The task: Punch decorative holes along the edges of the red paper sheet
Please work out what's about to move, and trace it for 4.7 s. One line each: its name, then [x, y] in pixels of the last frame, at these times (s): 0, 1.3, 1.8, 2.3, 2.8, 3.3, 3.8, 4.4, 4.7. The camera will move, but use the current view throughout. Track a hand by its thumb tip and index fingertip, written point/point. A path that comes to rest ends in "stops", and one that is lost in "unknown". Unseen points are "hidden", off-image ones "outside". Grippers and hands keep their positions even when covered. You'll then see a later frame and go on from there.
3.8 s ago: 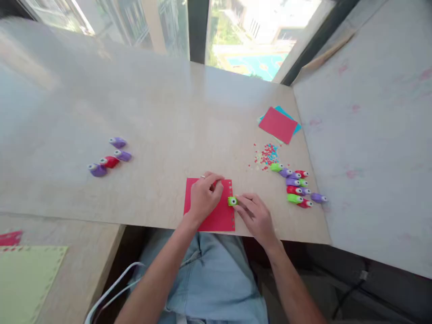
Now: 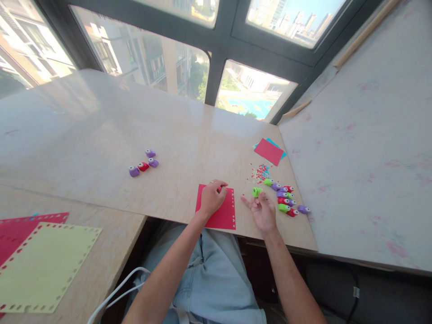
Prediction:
green craft punch: [257, 192] [260, 181] [203, 169] [190, 162] [159, 154] stops
left hand: [223, 189]/[228, 186] [223, 188]/[227, 186] [222, 188]/[225, 190] [223, 188]/[224, 190] [227, 195]/[229, 197] [224, 198]/[226, 203] [221, 188]/[226, 188] stops
right hand: [260, 193]/[258, 201] [263, 183]/[260, 186] [203, 168]/[202, 167] [189, 164]/[189, 163] [188, 166]/[187, 164] [202, 167]/[199, 165] [261, 192]/[266, 182] [263, 187]/[274, 178] [264, 186]/[277, 179]

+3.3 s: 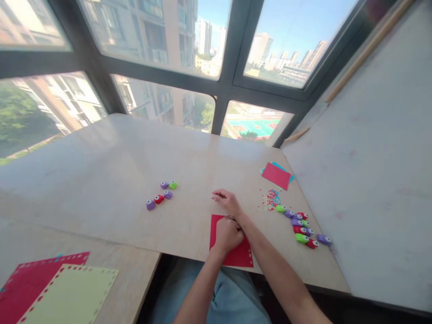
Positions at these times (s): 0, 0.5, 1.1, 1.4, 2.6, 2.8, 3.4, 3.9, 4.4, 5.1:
purple craft punch: [289, 213] [289, 213] [289, 213] [290, 213] [276, 217] [276, 217] [268, 220] [264, 230] [258, 238] [256, 239]
left hand: [239, 229]/[241, 235] [235, 218]/[240, 218] [235, 219]/[240, 218] [235, 219]/[240, 218] [235, 219]/[240, 217] [236, 220]/[241, 218] [237, 219]/[242, 217] [242, 221]/[244, 220] stops
right hand: [215, 197]/[212, 195] [276, 221]/[280, 210] [277, 215]/[287, 205] [279, 215]/[290, 206] [281, 227]/[280, 221] [278, 223]/[280, 214] [267, 224]/[269, 213] [262, 234]/[261, 226] [258, 243]/[254, 233] [256, 245]/[254, 236]

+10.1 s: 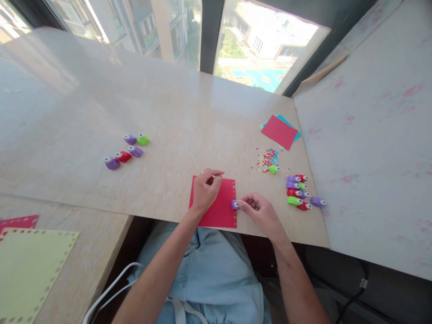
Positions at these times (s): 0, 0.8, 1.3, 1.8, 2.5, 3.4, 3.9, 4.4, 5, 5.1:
red paper sheet: [213, 202] [213, 201] [213, 201] [213, 203] [211, 208] [214, 205] [211, 187] [209, 195] [211, 185] [213, 189]
purple craft punch: [235, 204] [234, 205] [234, 205] [234, 205] [238, 199] [248, 199] [252, 197] [250, 198] stops
left hand: [218, 176]/[224, 175] [219, 176]/[225, 175] [220, 177]/[225, 175] [220, 178]/[226, 177] [209, 182]/[216, 179] [202, 219]/[210, 213] [195, 203]/[203, 191] [194, 196]/[192, 184] [197, 184]/[194, 183] [198, 183]/[195, 183]
right hand: [238, 201]/[241, 204] [234, 204]/[243, 207] [234, 203]/[244, 207] [237, 204]/[245, 208] [235, 204]/[238, 196] [250, 203]/[247, 195] [253, 203]/[250, 195] [251, 203]/[249, 196] stops

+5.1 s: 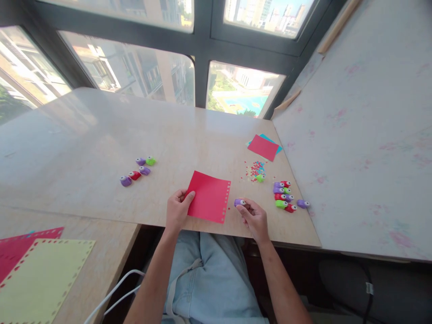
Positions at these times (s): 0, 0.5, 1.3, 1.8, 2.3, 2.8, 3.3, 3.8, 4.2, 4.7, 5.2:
red paper sheet: [209, 196] [209, 196] [214, 195] [215, 191] [211, 190] [201, 188] [202, 188] [216, 201] [220, 202] stops
purple craft punch: [239, 202] [235, 201] [234, 199] [234, 199] [238, 197] [243, 196] [234, 202] [222, 177] [170, 181] [164, 188] [155, 171]
left hand: [196, 192]/[194, 193] [196, 191]/[196, 192] [201, 191]/[202, 189] [201, 188]/[202, 186] [197, 188]/[199, 189] [184, 187]/[186, 188] [185, 188]/[188, 189] [202, 194]/[205, 192] [204, 200]/[206, 192] [203, 200]/[207, 197] [202, 199]/[206, 201]
right hand: [239, 206]/[239, 201] [234, 204]/[234, 198] [233, 203]/[233, 197] [233, 202]/[233, 196] [237, 198]/[238, 195] [243, 200]/[242, 194] [234, 206]/[232, 200] [220, 178]/[224, 176] [167, 183]/[166, 182] [162, 193]/[160, 189] [168, 176]/[168, 171]

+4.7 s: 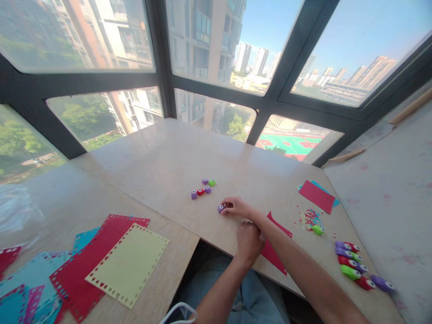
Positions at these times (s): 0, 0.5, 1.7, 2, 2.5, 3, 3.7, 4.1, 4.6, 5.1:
red paper sheet: [274, 243] [275, 242] [271, 233] [272, 233] [274, 229] stops
purple craft punch: [221, 208] [216, 190] stops
green craft punch: [350, 272] [350, 272] [347, 267] [335, 268] [299, 246] [297, 243] [292, 241] stops
left hand: [258, 232]/[259, 230] [257, 231]/[259, 234] [263, 224]/[259, 223] [263, 223]/[260, 223] [262, 221]/[260, 222] [263, 221]/[261, 221] stops
right hand: [222, 212]/[220, 209] [235, 200]/[233, 195] [351, 271]/[350, 264] [339, 268]/[336, 263] [302, 245]/[299, 240] [305, 253]/[297, 234] [299, 245]/[293, 235] stops

